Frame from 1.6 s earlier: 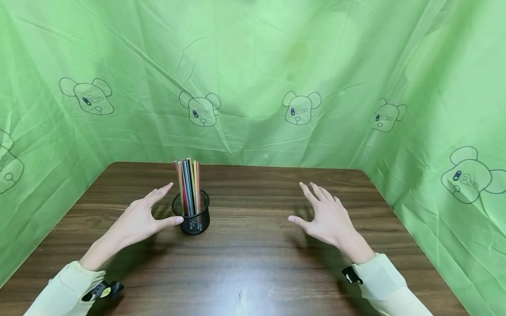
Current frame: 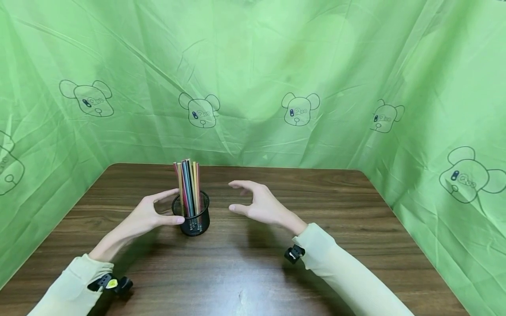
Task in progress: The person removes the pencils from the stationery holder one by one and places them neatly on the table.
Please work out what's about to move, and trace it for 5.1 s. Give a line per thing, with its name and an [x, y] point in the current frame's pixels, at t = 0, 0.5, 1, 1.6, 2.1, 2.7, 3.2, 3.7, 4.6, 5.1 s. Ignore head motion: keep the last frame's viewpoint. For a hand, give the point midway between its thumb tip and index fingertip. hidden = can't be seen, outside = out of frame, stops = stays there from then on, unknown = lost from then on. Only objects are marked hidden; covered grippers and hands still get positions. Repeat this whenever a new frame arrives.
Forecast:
pink pencil: [200, 192] [200, 192] [200, 192] [200, 192] [194, 192] [194, 191] [198, 184] [204, 177] [214, 168] [226, 185]
right hand: [228, 196] [212, 193] [198, 190] [191, 188] [189, 190] [185, 192] [192, 181] [197, 175] [209, 163] [221, 181]

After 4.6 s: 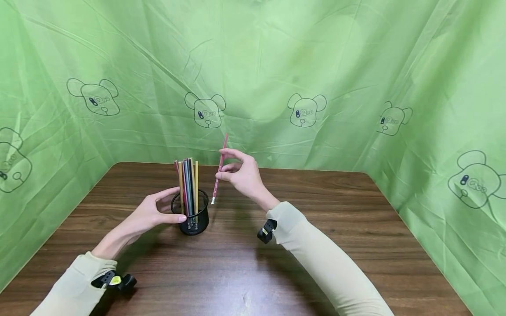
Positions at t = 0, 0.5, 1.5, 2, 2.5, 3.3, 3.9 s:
pink pencil: [220, 169] [231, 186] [231, 204] [230, 207] [231, 210] [229, 213] [227, 213]
right hand: [215, 164] [227, 181] [227, 200] [226, 203] [225, 205] stops

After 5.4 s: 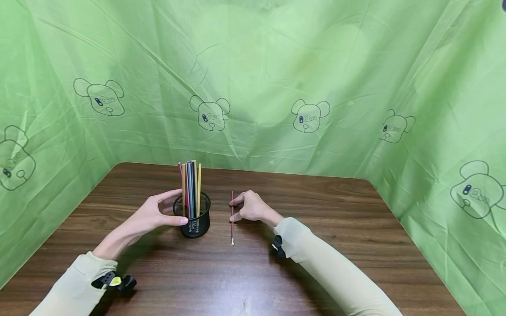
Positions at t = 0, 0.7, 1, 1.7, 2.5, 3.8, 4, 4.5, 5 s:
right hand: [227, 214] [227, 214] [228, 213] [223, 198] [202, 192] [194, 193] stops

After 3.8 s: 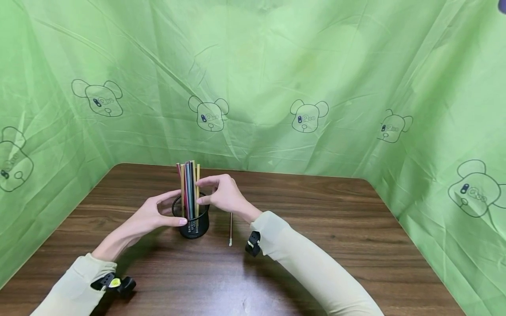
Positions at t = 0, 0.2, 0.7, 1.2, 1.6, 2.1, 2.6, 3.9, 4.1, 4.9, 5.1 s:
yellow pencil: [198, 193] [198, 191] [197, 192] [199, 189] [201, 186] [203, 184] [205, 183] [221, 172] [225, 177] [237, 195] [239, 200]
right hand: [193, 194] [192, 192] [192, 196] [192, 192] [195, 189] [199, 183] [199, 180] [215, 171] [220, 173] [232, 193] [234, 197]

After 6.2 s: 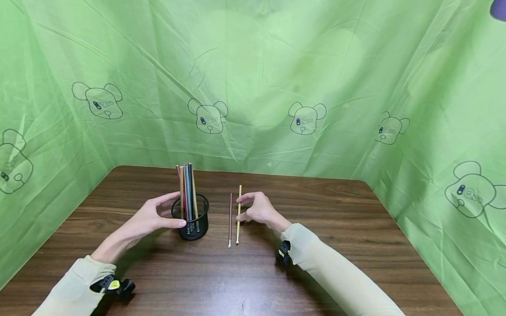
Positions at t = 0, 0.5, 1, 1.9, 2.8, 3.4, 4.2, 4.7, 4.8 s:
right hand: [235, 212] [234, 215] [233, 217] [232, 217] [232, 217] [232, 213] [223, 203] [214, 197] [211, 196]

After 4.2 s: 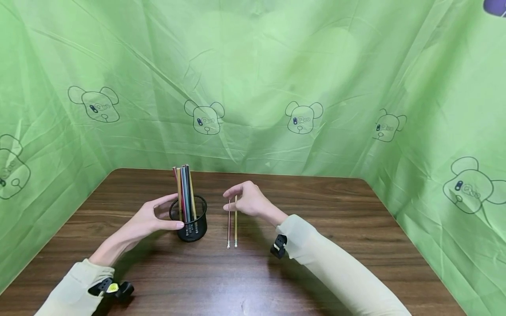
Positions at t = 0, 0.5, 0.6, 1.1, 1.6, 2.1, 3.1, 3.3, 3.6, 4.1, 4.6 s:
right hand: [221, 204] [211, 198] [208, 197] [196, 194] [190, 194] [186, 194] [185, 198] stops

